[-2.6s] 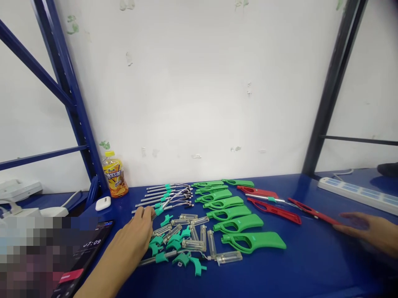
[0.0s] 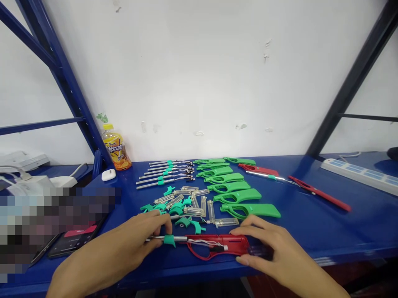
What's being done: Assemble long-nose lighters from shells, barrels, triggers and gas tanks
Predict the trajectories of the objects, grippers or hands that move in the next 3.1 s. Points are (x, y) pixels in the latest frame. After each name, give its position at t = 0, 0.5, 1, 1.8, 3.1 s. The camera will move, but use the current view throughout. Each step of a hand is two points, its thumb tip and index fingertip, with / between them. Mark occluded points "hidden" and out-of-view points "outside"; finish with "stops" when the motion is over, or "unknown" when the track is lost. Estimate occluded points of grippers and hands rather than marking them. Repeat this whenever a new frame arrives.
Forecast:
metal barrel with teal collar and wires: (174, 239) (174, 240) (187, 239) (190, 237) (191, 237)
left hand: (161, 239)/(167, 242) (163, 241)/(174, 236) (182, 237)/(190, 245) (186, 236)/(191, 247) (186, 236)/(190, 247)

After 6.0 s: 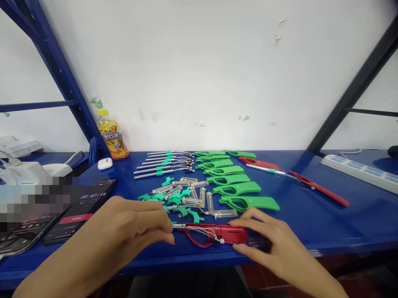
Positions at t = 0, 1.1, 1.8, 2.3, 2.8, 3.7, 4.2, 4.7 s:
left hand: (177, 227)/(166, 246) (180, 222)/(187, 230) (166, 228)/(171, 229) (163, 225)/(170, 231) (164, 222)/(172, 230) (179, 223)/(180, 231) (177, 221)/(178, 230) (180, 224)/(182, 229)

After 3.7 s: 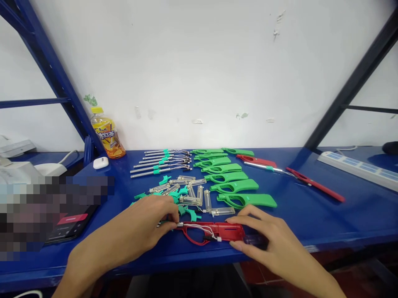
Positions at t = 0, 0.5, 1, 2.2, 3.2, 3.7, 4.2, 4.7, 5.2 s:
left hand: (176, 222)/(177, 229) (174, 219)/(175, 228) (178, 222)/(180, 227) (183, 226)/(192, 227) (176, 225)/(180, 228) (178, 227)/(180, 229) (181, 222)/(184, 230) (181, 222)/(183, 229) (183, 224)/(184, 222)

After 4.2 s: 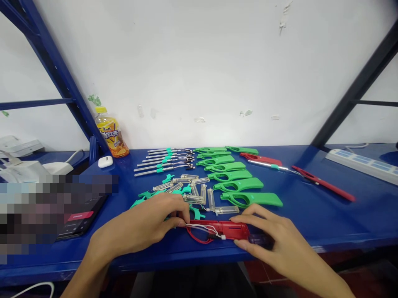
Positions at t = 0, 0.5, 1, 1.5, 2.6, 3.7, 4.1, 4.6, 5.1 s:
metal barrel with teal collar and wires: (188, 225) (188, 226) (189, 224) (189, 224) (186, 227) (183, 226) (131, 229) (135, 229) (136, 230)
teal plastic trigger: (197, 214) (197, 214) (197, 214) (197, 214) (197, 214) (205, 224) (208, 239) (212, 237) (210, 234)
left hand: (185, 221)/(188, 229) (184, 221)/(186, 228) (186, 222)/(187, 221) (184, 221)/(187, 217) (190, 216)/(192, 219) (196, 217)/(194, 226) (197, 234)/(198, 243) (201, 229)/(198, 244) (196, 229)/(197, 243)
right hand: (237, 237)/(229, 225) (237, 236)/(229, 225) (237, 237)/(230, 225) (238, 237)/(230, 224) (238, 236)/(239, 235) (220, 238)/(221, 233) (225, 231)/(223, 236) (228, 227)/(227, 230) (228, 230)/(226, 233)

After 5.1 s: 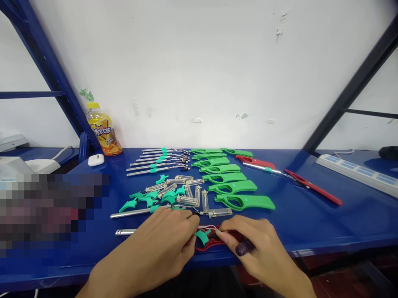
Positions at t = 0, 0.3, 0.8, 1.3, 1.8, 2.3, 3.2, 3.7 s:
teal plastic trigger: (203, 237) (206, 236) (205, 238) (207, 235) (206, 231) (206, 228) stops
left hand: (189, 231)/(189, 246) (192, 232)/(191, 246) (189, 233)/(191, 246) (192, 230)/(191, 242) (193, 226)/(193, 236) (194, 221)/(193, 232) (194, 219)/(196, 227) (195, 220)/(198, 227)
right hand: (221, 232)/(219, 235) (218, 235)/(217, 240) (217, 238)/(216, 240) (218, 239)/(215, 239) (214, 243)/(216, 234) (217, 234)/(216, 230) (220, 226)/(217, 227) (222, 228)/(218, 230)

